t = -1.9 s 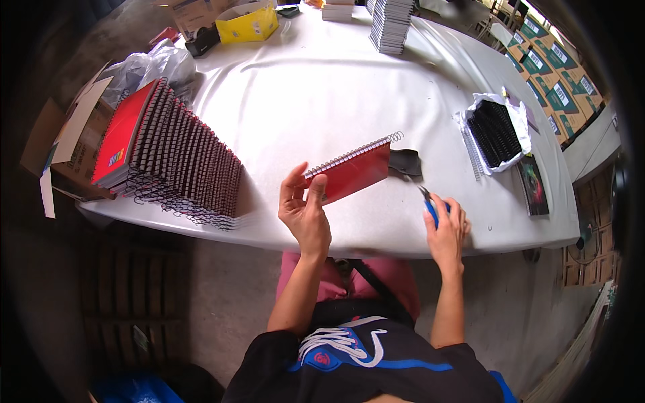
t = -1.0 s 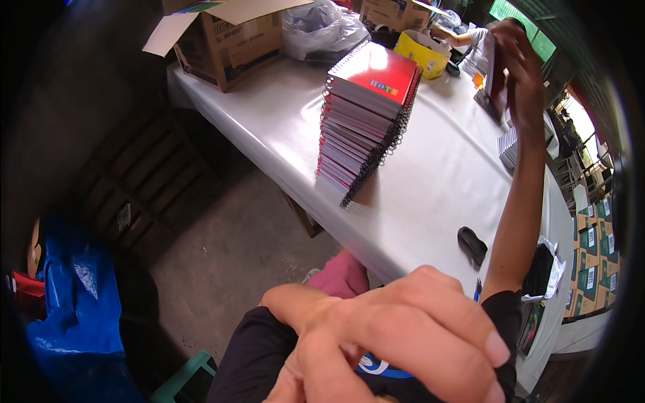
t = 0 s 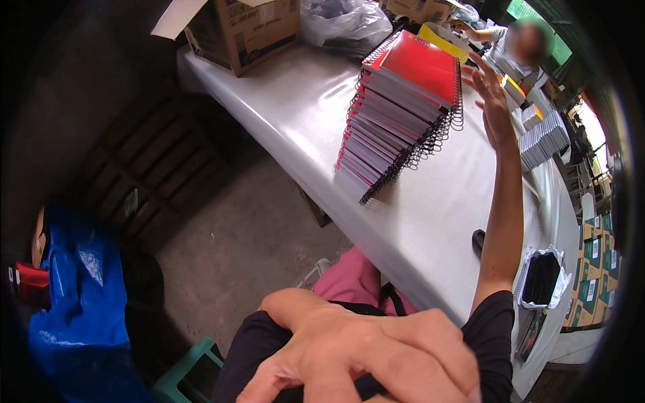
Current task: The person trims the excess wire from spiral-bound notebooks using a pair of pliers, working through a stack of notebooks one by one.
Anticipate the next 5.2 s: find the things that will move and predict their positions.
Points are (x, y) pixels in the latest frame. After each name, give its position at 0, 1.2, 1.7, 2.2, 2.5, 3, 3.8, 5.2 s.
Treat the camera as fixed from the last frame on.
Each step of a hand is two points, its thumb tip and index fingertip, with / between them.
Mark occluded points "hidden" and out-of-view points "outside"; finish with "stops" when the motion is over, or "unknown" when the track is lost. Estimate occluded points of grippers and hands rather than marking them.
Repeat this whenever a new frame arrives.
red spiral notebook: (418, 66) (418, 66) (426, 66) (418, 67) (403, 63) (419, 91) (446, 124) (419, 65)
stack of red spiral notebooks: (397, 121) (397, 121) (396, 109) (391, 112) (379, 111) (404, 132) (416, 151) (404, 119)
translucent plastic bag: (345, 22) (345, 22) (345, 22) (345, 22) (345, 22) (345, 22) (352, 19) (348, 51)
left hand: outside (300, 119)/(325, 95) (330, 91)/(353, 95) (309, 107)/(328, 85) (320, 134)/(340, 125) (335, 75)/(318, 53) (359, 48)/(359, 50) (350, 100)/(350, 101)
right hand: (477, 69)/(470, 56) (457, 98)/(422, 89) (454, 92)/(420, 82) (457, 105)/(423, 88) (429, 129)/(393, 117) (401, 203)/(407, 185) (407, 224)/(404, 211) (406, 217)/(405, 207)

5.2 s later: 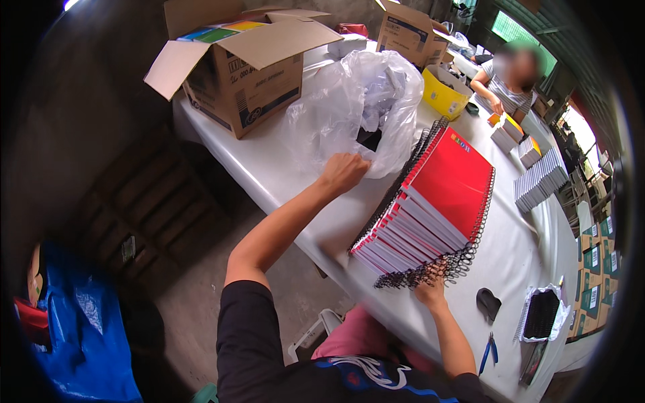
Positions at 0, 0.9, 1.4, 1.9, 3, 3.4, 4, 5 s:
red spiral notebook: (453, 181) (453, 181) (453, 181) (453, 181) (509, 217) hidden hidden hidden
stack of red spiral notebooks: (425, 214) (425, 214) (425, 214) (425, 214) (459, 237) (450, 236) (464, 249) (464, 249)
blue-handled pliers: (490, 349) (490, 349) (490, 349) (490, 349) (490, 349) (490, 349) (488, 341) (413, 301)
translucent plastic bag: (358, 113) (358, 142) stops
left hand: (359, 168)/(359, 168) (361, 160)/(369, 121) (369, 194)/(388, 181) (368, 283)/(340, 213) (390, 263)/(403, 241) (379, 256)/(390, 233) (388, 284)/(383, 263) (383, 285)/(385, 260)
right hand: (413, 279)/(412, 271) (416, 272)/(425, 263) (414, 263)/(422, 250) (429, 230)/(422, 203) (429, 274)/(439, 248) (426, 275)/(443, 248) (479, 345)/(490, 336) (406, 309)/(418, 296)

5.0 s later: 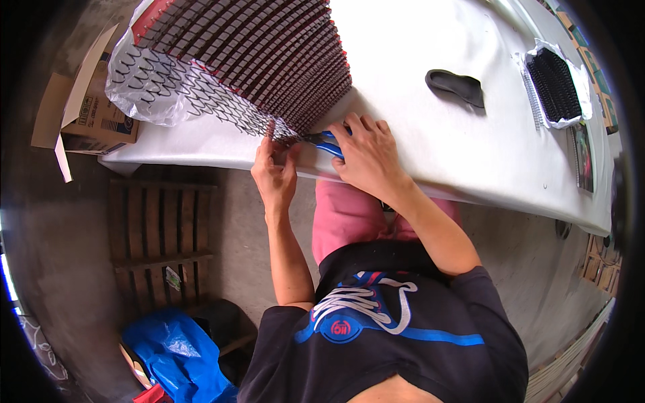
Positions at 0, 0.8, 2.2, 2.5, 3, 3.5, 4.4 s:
left hand: (296, 147)/(273, 123) (292, 147)/(283, 143) (286, 145)/(264, 137) (290, 141)/(279, 140) (291, 140)/(282, 140) (287, 146)/(279, 137) (276, 138)/(277, 139)

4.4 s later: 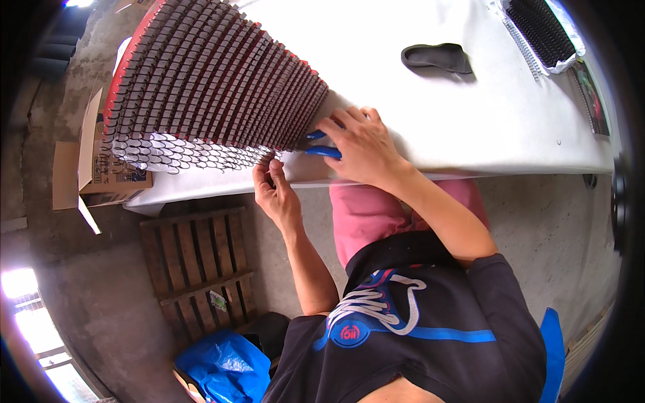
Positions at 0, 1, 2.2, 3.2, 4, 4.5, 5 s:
blue-handled pliers: (317, 145) (316, 142) (309, 143) (304, 149) (305, 145) (311, 146) (297, 146)
bunch of black wire offcuts: (269, 178) hidden (270, 190) (259, 175) (260, 177) stops
left hand: (271, 160)/(274, 159) (267, 159)/(278, 168) (258, 171)/(263, 158) (266, 155)/(263, 158) (264, 158)/(261, 156) (263, 160)/(258, 158) (259, 161)/(256, 158)
right hand: (329, 153)/(324, 127) (326, 153)/(319, 121) (320, 152)/(311, 122) (314, 158)/(310, 132) (317, 152)/(310, 125) (323, 155)/(321, 132) (307, 152)/(305, 131)

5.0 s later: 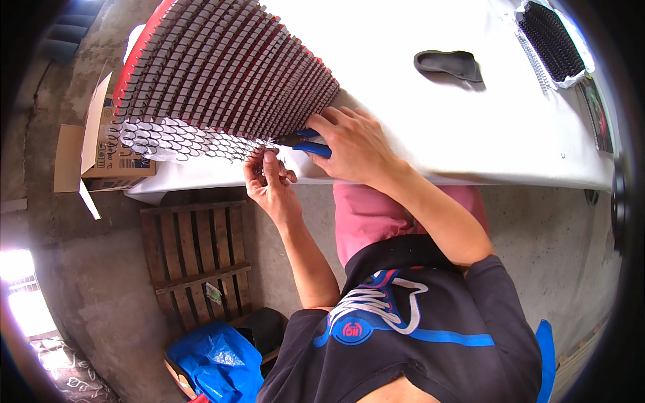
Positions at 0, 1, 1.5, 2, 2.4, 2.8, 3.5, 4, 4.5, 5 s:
blue-handled pliers: (305, 142) (307, 142) (312, 137) (305, 137) (298, 138) (308, 136) (297, 140) (298, 134) (291, 137) (295, 131)
bunch of black wire offcuts: (262, 173) (262, 178) (258, 182) (270, 176) (253, 170) (249, 178) (247, 172) (242, 176) (239, 170) (239, 181)
left hand: (266, 154)/(264, 151) (268, 157)/(261, 152) (245, 182)/(252, 170) (243, 169)/(254, 145) (255, 152)/(255, 148) (254, 160)/(245, 149) (253, 153)/(247, 146) (250, 158)/(245, 148) (244, 151)/(243, 147) (248, 156)/(240, 147)
right hand: (315, 149)/(314, 127) (322, 151)/(315, 130) (321, 147)/(314, 115) (318, 145)/(310, 114) (312, 148)/(308, 122) (316, 146)/(313, 116) (306, 146)/(309, 127) (306, 146)/(301, 112) (302, 142)/(303, 120) (308, 140)/(300, 108)

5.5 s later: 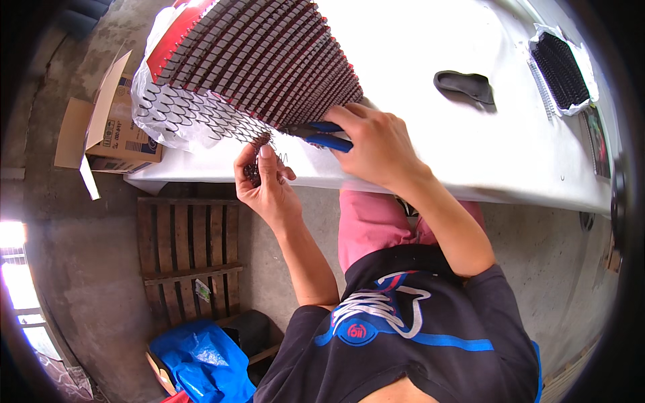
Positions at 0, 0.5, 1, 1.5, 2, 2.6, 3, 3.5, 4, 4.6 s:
blue-handled pliers: (319, 134) (313, 128) (337, 141) (409, 167) (404, 169) (383, 147) (317, 125) (316, 127) (310, 119) (312, 128)
bunch of black wire offcuts: (252, 171) (252, 173) (262, 182) (156, 123) hidden hidden hidden hidden hidden hidden
left hand: (265, 148)/(256, 144) (269, 149)/(259, 140) (275, 162)/(269, 153) (161, 116)/(154, 116) (154, 90)/(172, 80) (258, 144)/(226, 127) (252, 136)/(245, 124) (253, 135)/(242, 122) (253, 140)/(248, 127) (248, 147)/(252, 130)
right hand: (327, 140)/(331, 120) (324, 143)/(321, 110) (341, 147)/(338, 123) (411, 176)/(410, 152) (410, 179)/(407, 151) (385, 159)/(378, 123) (334, 137)/(321, 98) (323, 133)/(319, 109) (316, 132)/(313, 94) (321, 140)/(312, 111)

